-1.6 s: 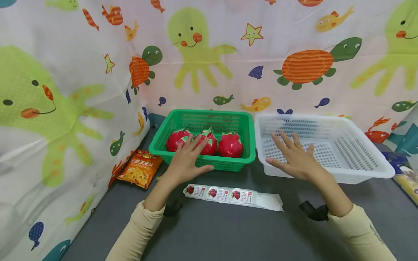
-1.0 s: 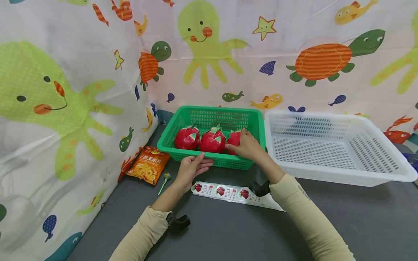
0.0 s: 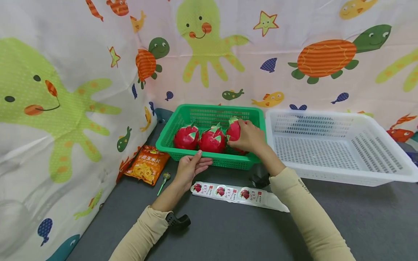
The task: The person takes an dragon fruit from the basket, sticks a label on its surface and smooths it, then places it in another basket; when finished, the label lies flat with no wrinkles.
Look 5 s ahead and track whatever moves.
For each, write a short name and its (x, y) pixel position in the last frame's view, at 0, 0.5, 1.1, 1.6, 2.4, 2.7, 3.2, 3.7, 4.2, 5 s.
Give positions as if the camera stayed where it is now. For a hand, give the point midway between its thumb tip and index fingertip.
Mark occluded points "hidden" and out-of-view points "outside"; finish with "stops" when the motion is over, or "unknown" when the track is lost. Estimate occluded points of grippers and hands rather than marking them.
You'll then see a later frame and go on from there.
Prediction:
red dragon fruit: (236, 133) (255, 141) (248, 212) (242, 217) (244, 215) (247, 215) stops
white label backing strip: (240, 195) (240, 195) (240, 195) (240, 195) (240, 195) (240, 195) (246, 193) (247, 191) (251, 183) (256, 180)
dragon fruit sticker label: (251, 196) (251, 196) (251, 196) (251, 196) (251, 196) (251, 196) (251, 196) (251, 196) (263, 183) (267, 182)
dragon fruit sticker label: (226, 192) (226, 192) (226, 192) (226, 192) (226, 192) (226, 192) (226, 192) (226, 192) (235, 178) (240, 176)
dragon fruit sticker label: (202, 188) (202, 188) (202, 188) (202, 188) (202, 188) (202, 188) (202, 188) (202, 188) (212, 175) (216, 172)
left hand: (206, 153) (207, 153) (207, 153) (207, 153) (206, 154) (206, 153) (206, 154) (221, 172) (218, 170) (222, 163)
right hand: (235, 132) (252, 138) (248, 211) (241, 226) (241, 218) (250, 199) (264, 191) (266, 189) (269, 186) (258, 176)

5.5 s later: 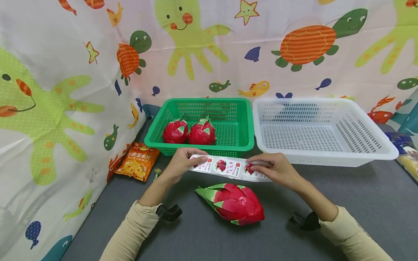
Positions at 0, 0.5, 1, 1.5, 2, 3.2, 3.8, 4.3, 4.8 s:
white label backing strip: (238, 168) (237, 174) (232, 175) stops
dragon fruit sticker label: (253, 170) (256, 170) (254, 170) (249, 175) (249, 185) (251, 201) stops
dragon fruit sticker label: (227, 167) (220, 172) stops
dragon fruit sticker label: (203, 164) (201, 170) (198, 171) (195, 173) stops
left hand: (209, 156) (206, 162) (213, 158) (241, 167) (239, 181) (249, 203) (249, 203) (248, 203) (239, 190)
right hand: (250, 166) (258, 162) (251, 161) (245, 162) (258, 179) (256, 188) (259, 198) (260, 200) (263, 197)

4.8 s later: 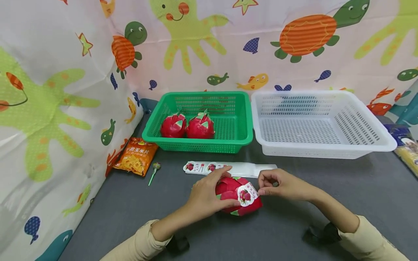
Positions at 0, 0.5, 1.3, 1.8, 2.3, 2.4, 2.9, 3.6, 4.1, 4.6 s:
red dragon fruit: (235, 197) (233, 197) (259, 149) (278, 125) (273, 130) (273, 130) stops
red dragon fruit: (201, 127) (201, 127) (201, 127) (201, 127) (201, 127) (201, 127) (201, 127) (195, 128) (202, 128) (226, 117)
dragon fruit sticker label: (248, 194) (244, 193) (276, 152) (283, 131) (278, 136) stops
left hand: (238, 185) (190, 147) (183, 141) (183, 141) (182, 141) (182, 141) (181, 141) (172, 140) stops
right hand: (261, 190) (229, 190) (257, 140) (278, 113) (271, 124) (271, 123) (260, 109) (199, 119) (203, 120) (224, 109)

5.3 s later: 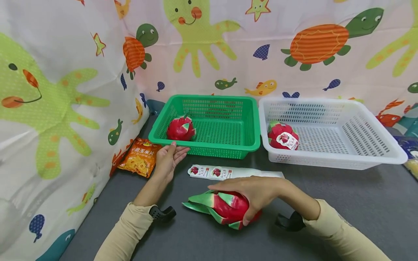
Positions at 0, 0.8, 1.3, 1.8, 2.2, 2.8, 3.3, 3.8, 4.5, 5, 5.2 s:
white label backing strip: (236, 173) (237, 174) (238, 177) (242, 175) stops
dragon fruit sticker label: (222, 173) (222, 173) (225, 176) (237, 174) (240, 173) (241, 168) (245, 171) (247, 173) (254, 205) (251, 208) (250, 208)
dragon fruit sticker label: (199, 171) (199, 171) (202, 173) (211, 170) (215, 170) (208, 167) (207, 174) stops
left hand: (181, 142) (192, 148) (205, 165) (215, 162) (219, 160) (211, 160) (222, 163) (240, 169) (246, 207) (243, 213) (239, 211)
right hand: (228, 203) (246, 171) (250, 177) (237, 167) (237, 168) (245, 164) (243, 162) (247, 161) (258, 193) (252, 196) (252, 196)

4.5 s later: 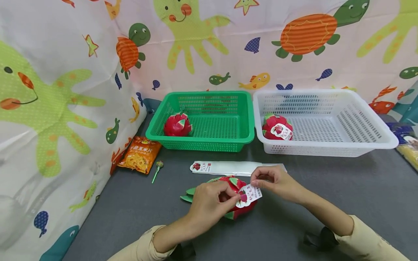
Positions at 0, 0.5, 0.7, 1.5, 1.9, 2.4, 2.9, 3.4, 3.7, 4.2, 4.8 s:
dragon fruit sticker label: (248, 195) (246, 198) (245, 198) (243, 194) (241, 195) (243, 196) (241, 196) (241, 196) (240, 199) (241, 201) (247, 199)
left hand: (240, 197) (238, 203) (235, 201) (238, 195) (240, 195) (242, 194) (240, 196) (237, 193) (205, 153) (181, 139) (180, 139)
right hand: (253, 184) (247, 187) (247, 187) (251, 196) (252, 196) (253, 193) (252, 197) (254, 185) (233, 176) (212, 191) (226, 179)

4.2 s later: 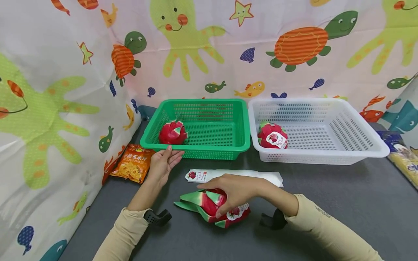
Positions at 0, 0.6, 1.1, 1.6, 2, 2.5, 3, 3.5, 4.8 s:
red dragon fruit: (221, 207) (227, 201) (301, 122) (304, 134) stops
red dragon fruit: (172, 133) (172, 133) (172, 133) (172, 133) (172, 133) (172, 133) (172, 133) (199, 130) (234, 205)
dragon fruit sticker label: (237, 210) (244, 208) (308, 134) (306, 141) stops
left hand: (176, 146) (176, 146) (175, 146) (176, 147) (177, 147) (165, 128) (173, 124) (197, 130) (234, 205)
right hand: (208, 200) (222, 188) (304, 107) (303, 121) (303, 123) (315, 155) (328, 150) stops

